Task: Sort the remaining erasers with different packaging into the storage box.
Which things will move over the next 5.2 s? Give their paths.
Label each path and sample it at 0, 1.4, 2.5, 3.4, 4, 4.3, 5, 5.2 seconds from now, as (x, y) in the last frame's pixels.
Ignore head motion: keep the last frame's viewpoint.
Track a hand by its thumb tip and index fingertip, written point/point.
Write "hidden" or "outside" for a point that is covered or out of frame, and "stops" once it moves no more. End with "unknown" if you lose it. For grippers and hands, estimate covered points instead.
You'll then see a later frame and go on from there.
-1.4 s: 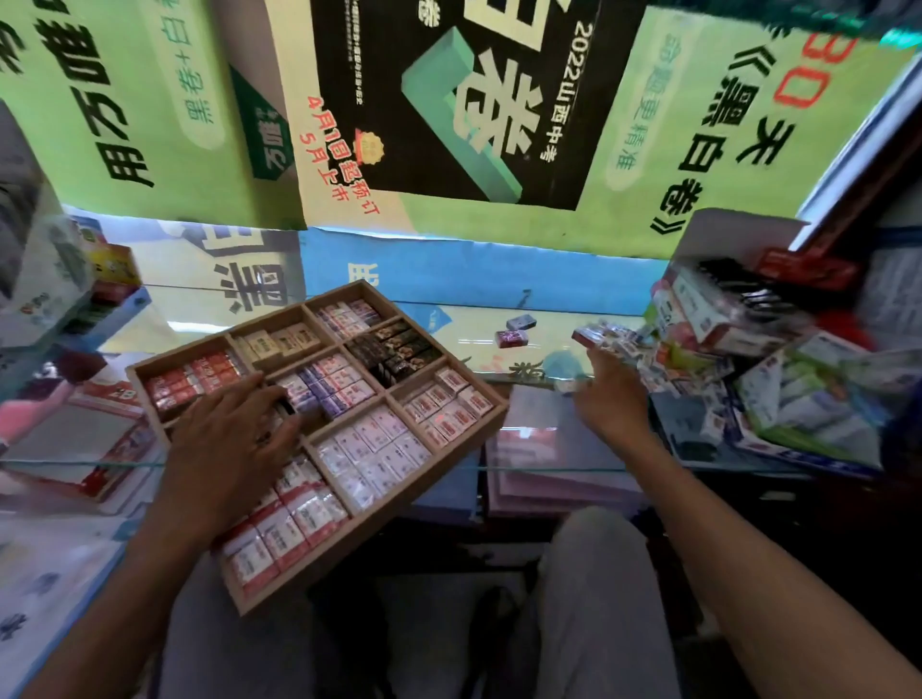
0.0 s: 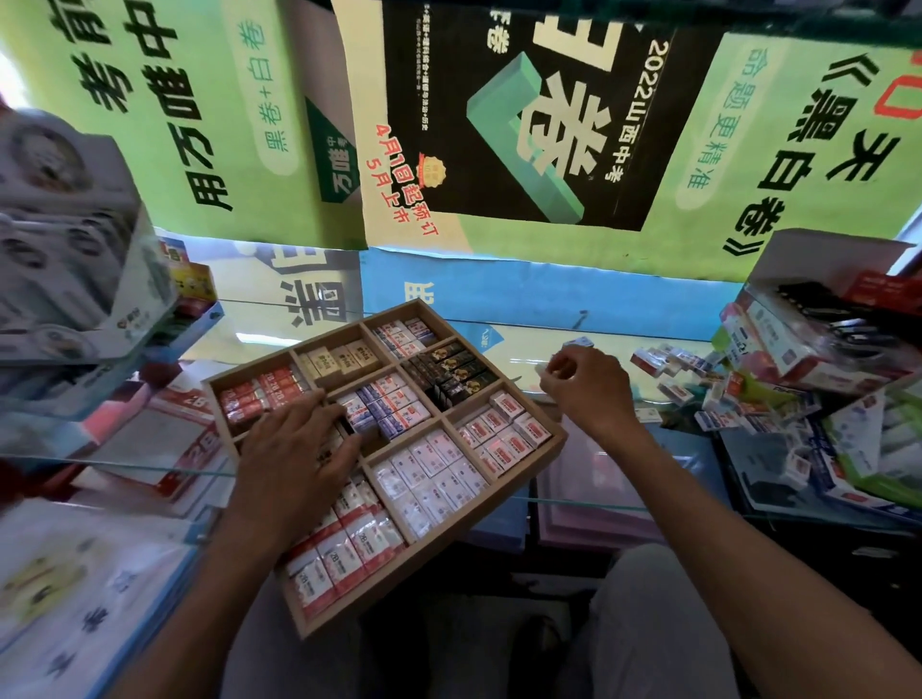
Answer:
tan eraser: (549, 370) (348, 354) (361, 352) stops
right hand: (531, 362)/(541, 369) (346, 354)/(344, 342) (675, 407)/(685, 390) (641, 373)/(651, 363) (632, 378)/(633, 375) (600, 382)/(597, 370) (619, 380)/(624, 360) (712, 420)/(728, 421)

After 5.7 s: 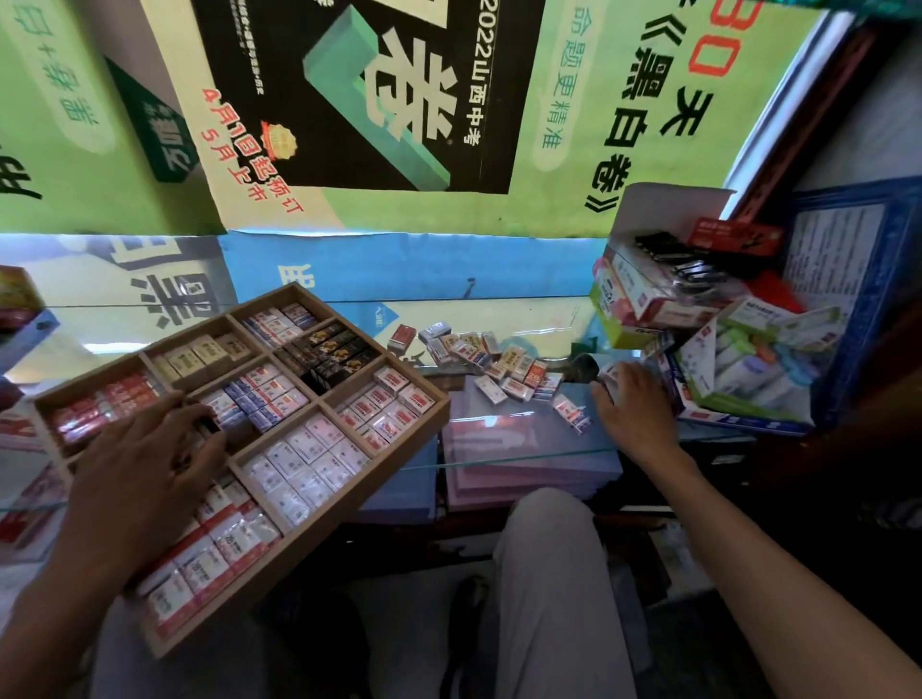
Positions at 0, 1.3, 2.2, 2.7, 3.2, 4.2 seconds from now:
blue, white and red eraser: (571, 412) (571, 412) (501, 419) (384, 409) (258, 296) (261, 304)
right hand: (595, 382)/(615, 387) (541, 369)/(543, 358) (522, 433)/(532, 420) (455, 424)/(456, 399) (317, 297)/(313, 284) (307, 302)/(287, 302)

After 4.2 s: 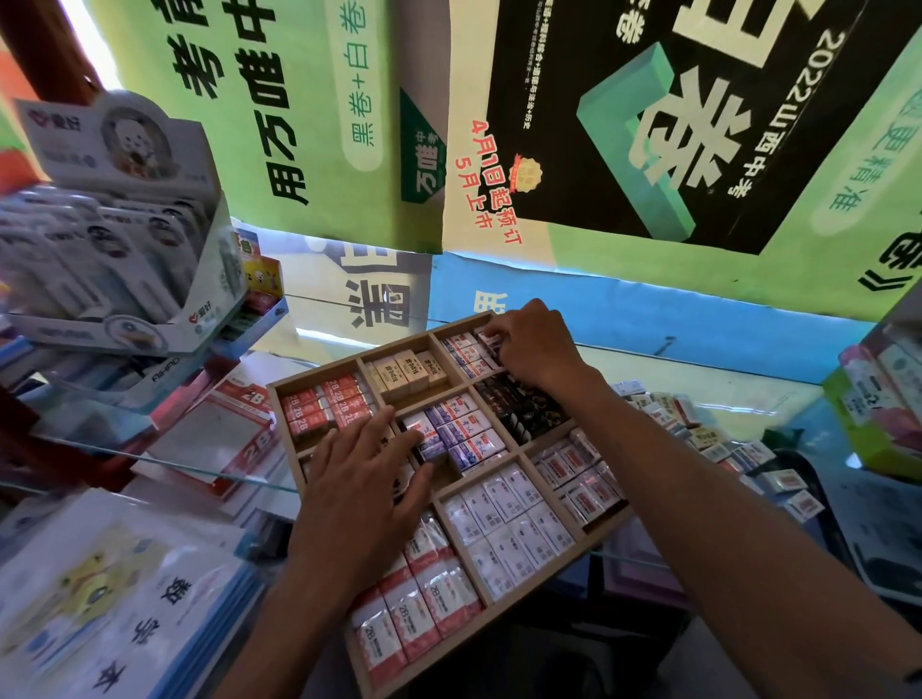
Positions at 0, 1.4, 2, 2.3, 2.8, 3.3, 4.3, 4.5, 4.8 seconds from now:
blue, white and red eraser: hidden (697, 450) (461, 337) (473, 338) (479, 362) stops
blue, white and red eraser: hidden hidden hidden hidden (663, 421) (515, 350) (500, 351) stops
right hand: (507, 336)/(484, 331) (680, 461)/(711, 453) (448, 340)/(470, 340) (481, 327)/(480, 336) (652, 433)/(657, 418) (508, 357)/(515, 354) (621, 370)/(591, 361) (715, 401)/(685, 388) (752, 478)/(746, 440)

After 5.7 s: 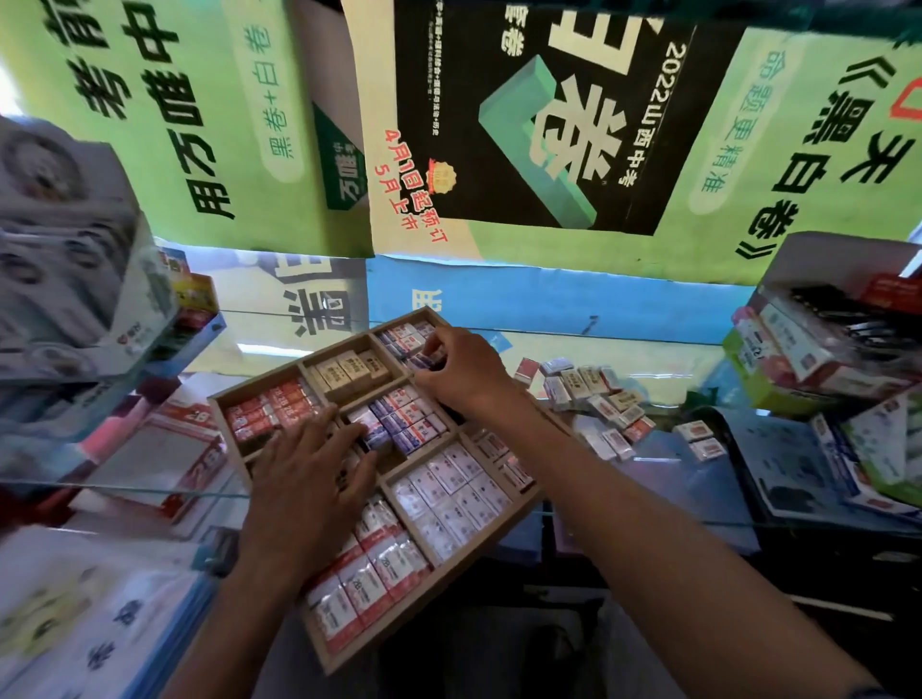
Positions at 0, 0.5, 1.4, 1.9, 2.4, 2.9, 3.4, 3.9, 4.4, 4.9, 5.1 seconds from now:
pair of red and white barcode erasers: (700, 440) (700, 440) (700, 440) (700, 440) (693, 441) (668, 455) (561, 436) (512, 435) (528, 438) (541, 443) (541, 443)
right hand: (414, 370)/(428, 362) (439, 348)/(433, 357) (429, 361)/(429, 360) (521, 368)/(507, 363) (667, 449)/(688, 434) (648, 477)/(659, 449) (537, 449)/(552, 429) (496, 454)/(506, 426) (506, 442)/(515, 432) (618, 418)/(610, 394) (653, 444)/(629, 402)

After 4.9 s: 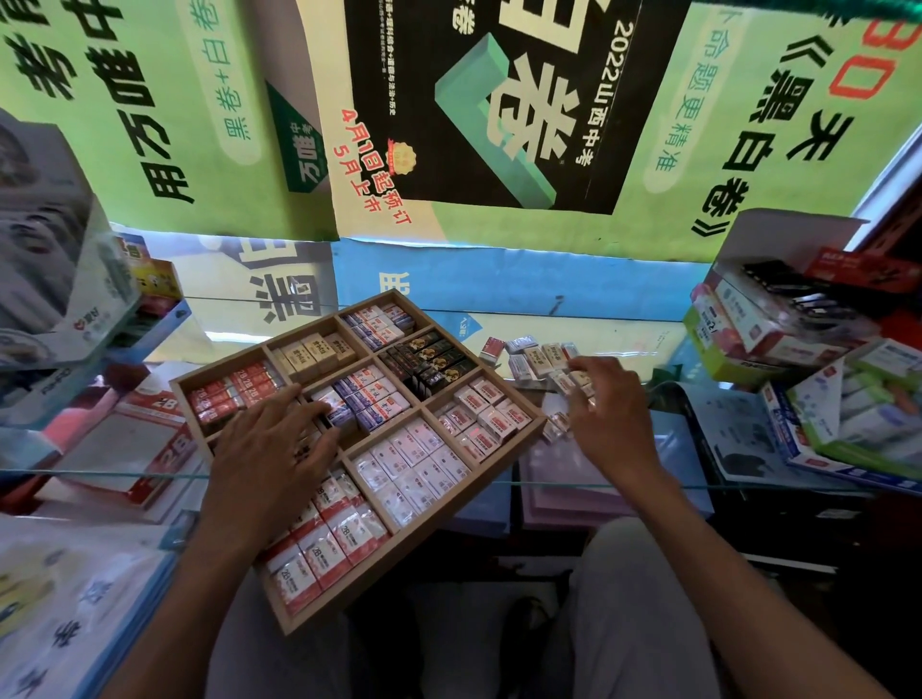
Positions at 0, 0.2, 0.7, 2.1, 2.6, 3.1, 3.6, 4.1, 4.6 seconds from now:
tan eraser: hidden hidden (602, 388) (334, 335) stops
tan eraser: hidden hidden hidden hidden hidden hidden (524, 354) (519, 362) (482, 331)
right hand: (576, 391)/(569, 368) (611, 415)/(589, 377) (609, 398)/(615, 393) (331, 323)/(330, 324) (323, 341)/(339, 325) (366, 315)/(363, 307) (515, 358)/(541, 349) (513, 378)/(525, 361) (486, 329)/(487, 317)

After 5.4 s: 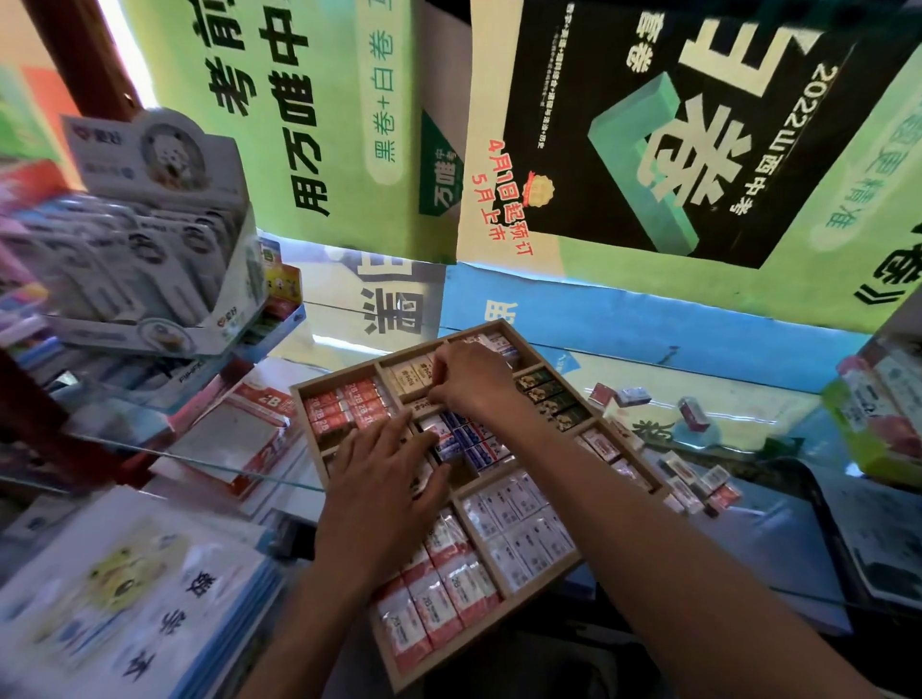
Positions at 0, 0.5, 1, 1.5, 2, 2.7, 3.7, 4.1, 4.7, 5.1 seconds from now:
tan eraser: (431, 386) (426, 404) (426, 404) (426, 404) (426, 404) (426, 404) (426, 404) hidden hidden hidden
tan eraser: (621, 428) (621, 428) (624, 419) (609, 389) (431, 392) (457, 389) (463, 393) hidden hidden hidden
red and white eraser: (693, 412) (693, 412) (693, 412) (693, 412) (693, 412) (693, 412) (673, 386) (410, 410) (342, 420) (334, 421)
left hand: (448, 464)/(436, 432) (446, 466)/(431, 439) (450, 467)/(432, 437) (450, 466)/(432, 437) (450, 465)/(436, 434) (447, 466)/(430, 439) (380, 443)/(389, 426) (341, 474)/(343, 447) (334, 467)/(318, 429) (335, 470)/(321, 429)
right hand: (430, 391)/(434, 380) (607, 364)/(600, 370) (619, 435)/(613, 430) (617, 378)/(615, 364) (435, 383)/(432, 378) (466, 376)/(463, 375) (660, 385)/(659, 369) (406, 412)/(427, 395) (341, 423)/(344, 411) (338, 427)/(336, 420)

